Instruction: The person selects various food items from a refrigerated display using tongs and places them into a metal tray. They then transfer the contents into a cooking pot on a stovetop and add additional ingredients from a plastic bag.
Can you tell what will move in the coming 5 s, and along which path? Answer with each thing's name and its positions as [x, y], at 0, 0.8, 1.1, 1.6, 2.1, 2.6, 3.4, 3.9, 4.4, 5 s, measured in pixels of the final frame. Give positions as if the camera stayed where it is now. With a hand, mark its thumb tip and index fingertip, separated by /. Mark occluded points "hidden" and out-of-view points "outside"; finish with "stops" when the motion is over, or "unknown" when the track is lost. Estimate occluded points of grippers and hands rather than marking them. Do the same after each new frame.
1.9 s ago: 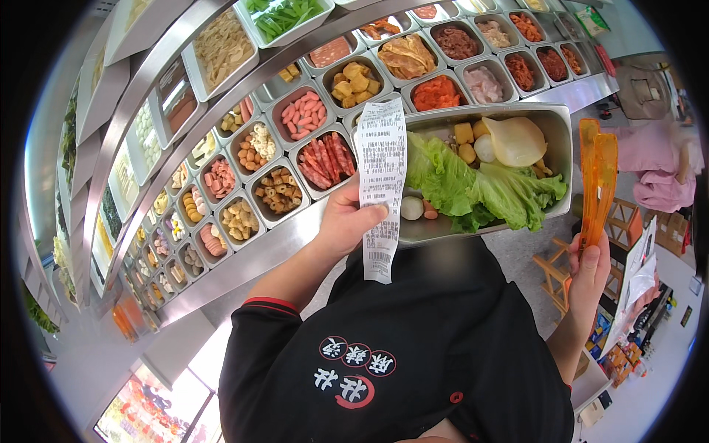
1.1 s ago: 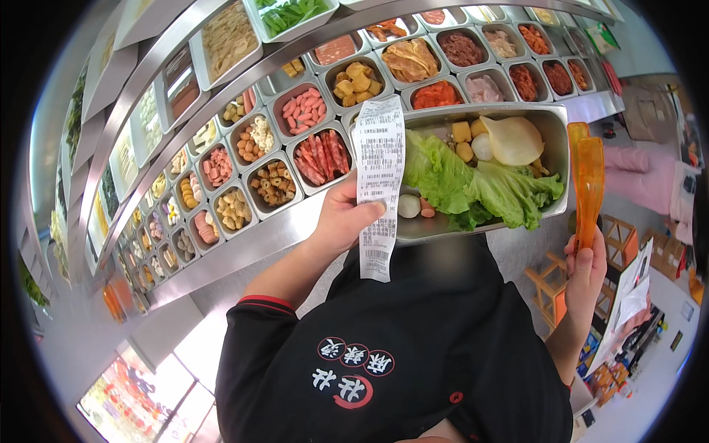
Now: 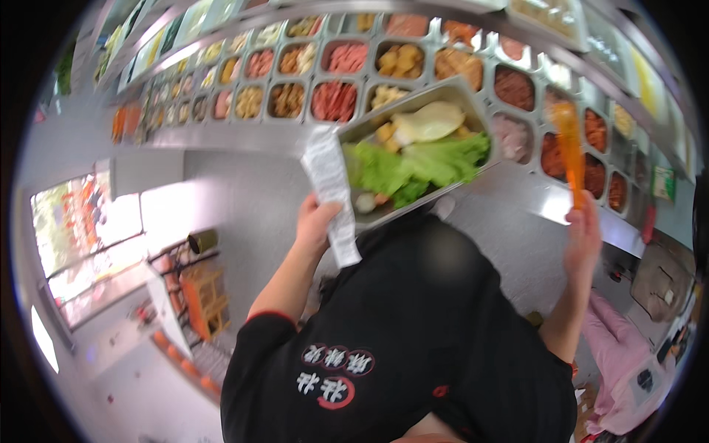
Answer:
rectangular metal food tray: [412, 155] [555, 110] [623, 118] [645, 129] [642, 126] [636, 126] [640, 131] [639, 133] [635, 130] [613, 123]
white paper order receipt: [331, 195] [471, 121] [573, 124] [608, 122] [604, 127] [596, 138] [600, 135] [603, 129] [593, 139] [571, 151]
round golden fried ball: hidden hidden hidden hidden [662, 103] [656, 104] [661, 108] [659, 108] [657, 107] [630, 91]
golden fried ball with white patch: hidden hidden hidden hidden hidden hidden hidden hidden [644, 117] [619, 105]
left hand: [336, 208]/[336, 194] [475, 138]/[481, 123] [576, 139]/[578, 123] [611, 137]/[609, 120] [609, 142]/[606, 123] [603, 157]/[600, 140] [605, 152]/[603, 136] [606, 142]/[604, 124] [598, 155]/[596, 137] [576, 168]/[575, 150]

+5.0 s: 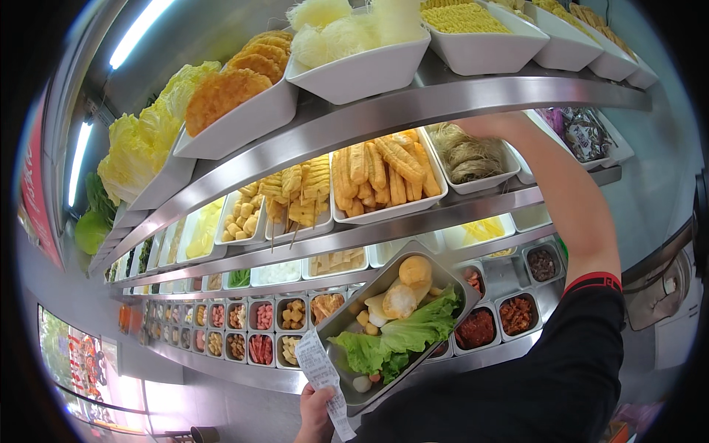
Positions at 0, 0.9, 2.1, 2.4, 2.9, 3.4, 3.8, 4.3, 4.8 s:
rectangular metal food tray: [394, 323] [399, 335] [312, 415] [313, 414] [318, 412] [319, 410] [317, 402] stops
white paper order receipt: [322, 382] [333, 373] outside outside outside outside [297, 433] stops
orange plastic tongs: [491, 213] [463, 318] [362, 368] [332, 359] [327, 361] [334, 359] [317, 388] [320, 405] [327, 406]
round golden fried ball: [414, 271] hidden [314, 387] [314, 385] [317, 383] [317, 381] [317, 371] stops
golden fried ball with white patch: [400, 300] [413, 306] [310, 403] [311, 402] [315, 399] [316, 398] [318, 387] stops
small round golden fried ball: hidden [417, 295] [290, 415] [292, 415] [298, 414] [298, 412] [301, 401] stops
orange-red marinated meat slice: hidden hidden hidden hidden hidden [322, 361] [297, 388] [299, 397] [306, 399]
left hand: [331, 390]/[332, 378] [337, 379]/[339, 368] outside outside outside outside/[297, 442] [301, 438]/[302, 433] stops
right hand: [449, 113]/[454, 105] [497, 352]/[508, 319] [382, 380]/[385, 369] [351, 362]/[349, 350] [346, 362]/[347, 357] [350, 362]/[355, 355] [331, 395]/[335, 386] [341, 416]/[332, 398] [351, 415]/[336, 395]

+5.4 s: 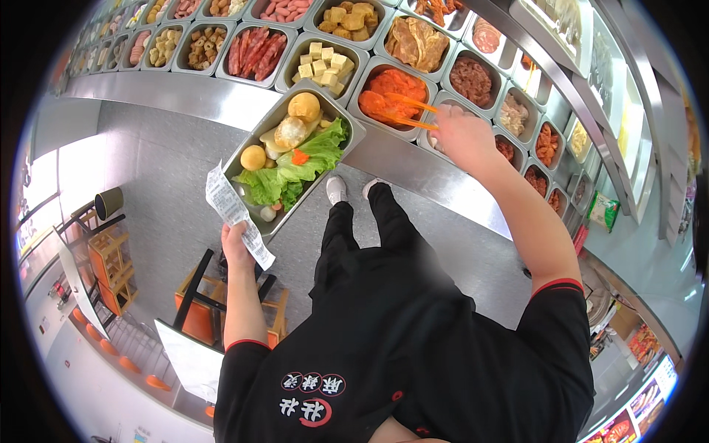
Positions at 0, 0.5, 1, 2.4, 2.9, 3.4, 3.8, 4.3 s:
rectangular metal food tray: [290, 157] [292, 157] [293, 157] [298, 155] [315, 155] [314, 155] [308, 153] [295, 149]
white paper order receipt: [237, 217] [239, 217] [241, 214] [247, 212] [258, 206] [258, 203] [251, 204] [240, 204]
orange plastic tongs: [405, 111] [394, 108] [407, 112] [449, 119] [349, 170] [347, 195] [428, 123] [420, 108]
round golden fried ball: [304, 107] [303, 107] [304, 107] [308, 104] [335, 105] [335, 105] [327, 104] [309, 101]
golden fried ball with white patch: [290, 132] [291, 132] [291, 131] [296, 128] [320, 128] [320, 127] [312, 127] [295, 125]
small round golden fried ball: [253, 157] [255, 159] [255, 158] [261, 155] [280, 150] [280, 149] [272, 150] [256, 150]
orange-red marinated meat slice: [299, 157] [301, 158] [302, 157] [307, 152] [319, 153] [332, 155] [323, 154] [305, 152]
orange-red marinated meat slice: hidden hidden hidden [411, 86] [297, 152] [311, 164] [301, 164] [284, 163]
left hand: [244, 223]/[243, 212] [247, 225]/[246, 212] [248, 223]/[247, 212] [253, 220]/[252, 209] [265, 216]/[266, 208] [264, 213]/[265, 206] [257, 213]/[257, 204] [245, 213]/[244, 203]
right hand: [437, 133]/[449, 119] [437, 124]/[437, 118] [441, 126]/[449, 121] [475, 142]/[471, 152] [392, 197]/[404, 185] [385, 220]/[389, 192] [451, 157]/[467, 139] [444, 129]/[458, 118]

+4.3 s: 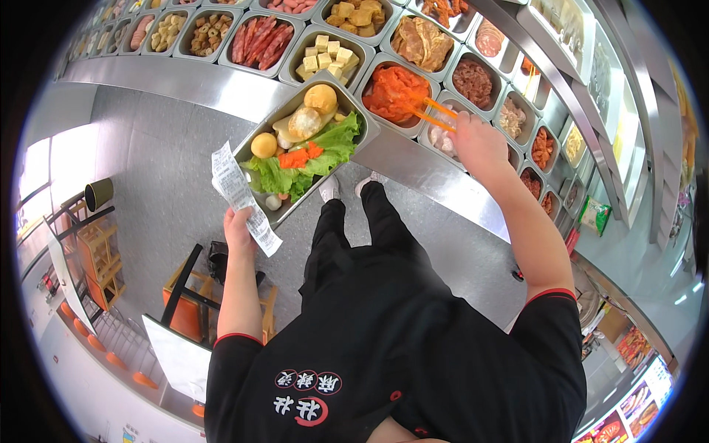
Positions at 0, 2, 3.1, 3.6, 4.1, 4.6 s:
rectangular metal food tray: [304, 146] [289, 138] [280, 134] [287, 139] [389, 211] [523, 351]
white paper order receipt: [244, 199] [228, 190] [223, 185] [219, 184] [263, 200] [486, 337]
orange plastic tongs: [432, 113] [402, 98] [399, 85] [340, 160] [441, 338] [515, 398]
round golden fried ball: [320, 99] [306, 90] [300, 86] [329, 82] [483, 190] [560, 347]
golden fried ball with white patch: [305, 122] [290, 113] [285, 109] [307, 105] [440, 192] [545, 343]
small round golden fried ball: [264, 145] [249, 137] [243, 134] [255, 124] [362, 161] [536, 325]
orange-red marinated meat slice: [314, 150] [299, 141] [292, 137] [334, 170] [409, 234] [520, 358]
orange-red marinated meat slice: [291, 159] [276, 151] [271, 148] [281, 148] [369, 212] [515, 346]
orange-red marinated meat slice: hidden hidden [363, 77] [279, 135] [388, 223] [515, 354]
left hand: [249, 209]/[249, 198] [234, 201]/[235, 190] [228, 199]/[229, 188] [223, 197]/[226, 188] [259, 218]/[270, 206] [481, 346]/[489, 334]
right hand: [454, 134]/[468, 124] [431, 116]/[445, 105] [433, 97]/[443, 98] [388, 196]/[400, 168] [433, 389]/[475, 378] [489, 419]/[507, 419]

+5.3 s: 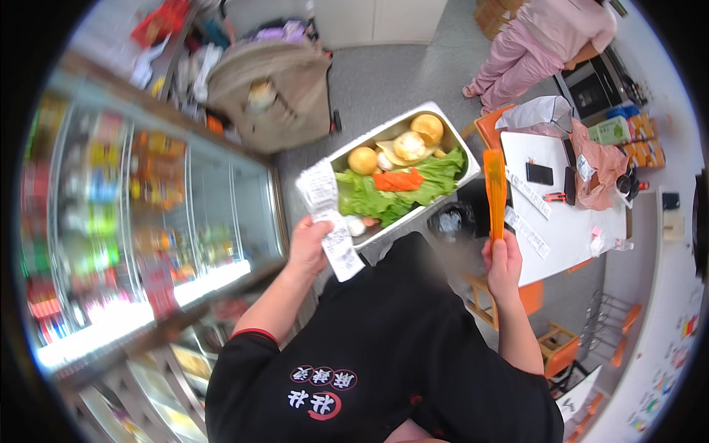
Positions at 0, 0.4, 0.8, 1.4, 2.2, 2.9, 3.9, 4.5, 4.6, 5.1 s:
rectangular metal food tray: [397, 175] [432, 79] [451, 4] outside outside outside outside outside outside outside
white paper order receipt: [330, 219] [398, 63] outside outside outside outside outside outside outside outside
orange plastic tongs: [495, 196] [494, 64] outside outside outside outside stops
round golden fried ball: [427, 128] [464, 62] outside outside outside outside outside outside stops
golden fried ball with white patch: [410, 145] [450, 67] outside outside outside outside outside outside outside outside
small round golden fried ball: [362, 159] [416, 64] outside outside outside outside outside outside outside outside
orange-red marinated meat slice: [414, 177] [449, 87] [463, 9] outside outside outside outside outside outside outside
orange-red marinated meat slice: [385, 182] [428, 83] [448, 5] outside outside outside outside outside outside outside
orange-red marinated meat slice: [400, 181] [438, 86] [455, 7] outside outside outside outside outside outside outside
left hand: [331, 224]/[340, 209] [403, 54]/[407, 52] outside outside outside outside outside outside outside outside
right hand: [497, 240]/[491, 235] [496, 90]/[495, 94] [500, 5]/[499, 9] outside outside outside outside outside outside outside

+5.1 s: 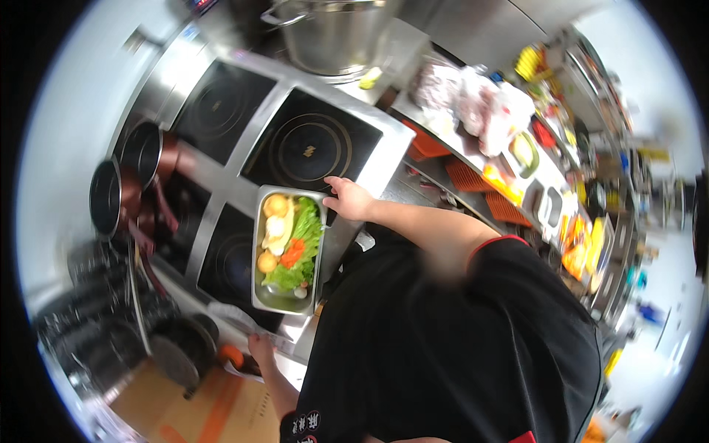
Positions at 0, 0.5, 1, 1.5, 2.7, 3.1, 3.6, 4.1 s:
rectangular metal food tray: [288, 250] [255, 256] [288, 252] [258, 251] [280, 198] [272, 215] [261, 277] [239, 262]
white paper order receipt: [249, 326] [243, 332] [233, 325] [233, 325] [233, 325] [233, 325] [233, 325] hidden
round golden fried ball: [276, 206] [242, 216] [253, 217] [238, 223] [268, 149] [237, 178] [214, 266] [193, 230]
golden fried ball with white patch: [275, 226] [243, 237] [243, 238] [242, 240] [269, 170] [249, 197] [230, 277] [205, 248]
small round golden fried ball: [267, 261] [239, 269] [246, 270] [255, 272] [257, 207] [257, 238] [253, 308] [222, 293]
orange-red marinated meat slice: [298, 246] [260, 253] hidden hidden [271, 214] [265, 215] [242, 267] [225, 245]
orange-red marinated meat slice: [288, 260] [257, 266] hidden hidden [276, 210] [263, 244] [245, 289] [224, 277]
orange-red marinated meat slice: [294, 254] [259, 260] [263, 262] [269, 264] [285, 190] [276, 207] [259, 276] [239, 256]
maroon saucepan with black interior: [147, 155] [147, 155] [147, 155] [147, 155] [108, 186] [103, 189] [172, 109] [215, 178]
left hand: [265, 334]/[263, 335] [234, 339]/[228, 347] [340, 229]/[334, 213] [315, 279]/[297, 277] [257, 285]/[259, 280] [279, 307]/[277, 301] [280, 322]/[273, 315] [250, 328]/[241, 313]
right hand: [327, 201]/[330, 181] [536, 222]/[537, 225] [558, 251]/[557, 256] [568, 246]/[568, 249] [119, 200]/[126, 197] [129, 194]/[128, 192] [241, 96]/[238, 90] [292, 200]/[290, 192]

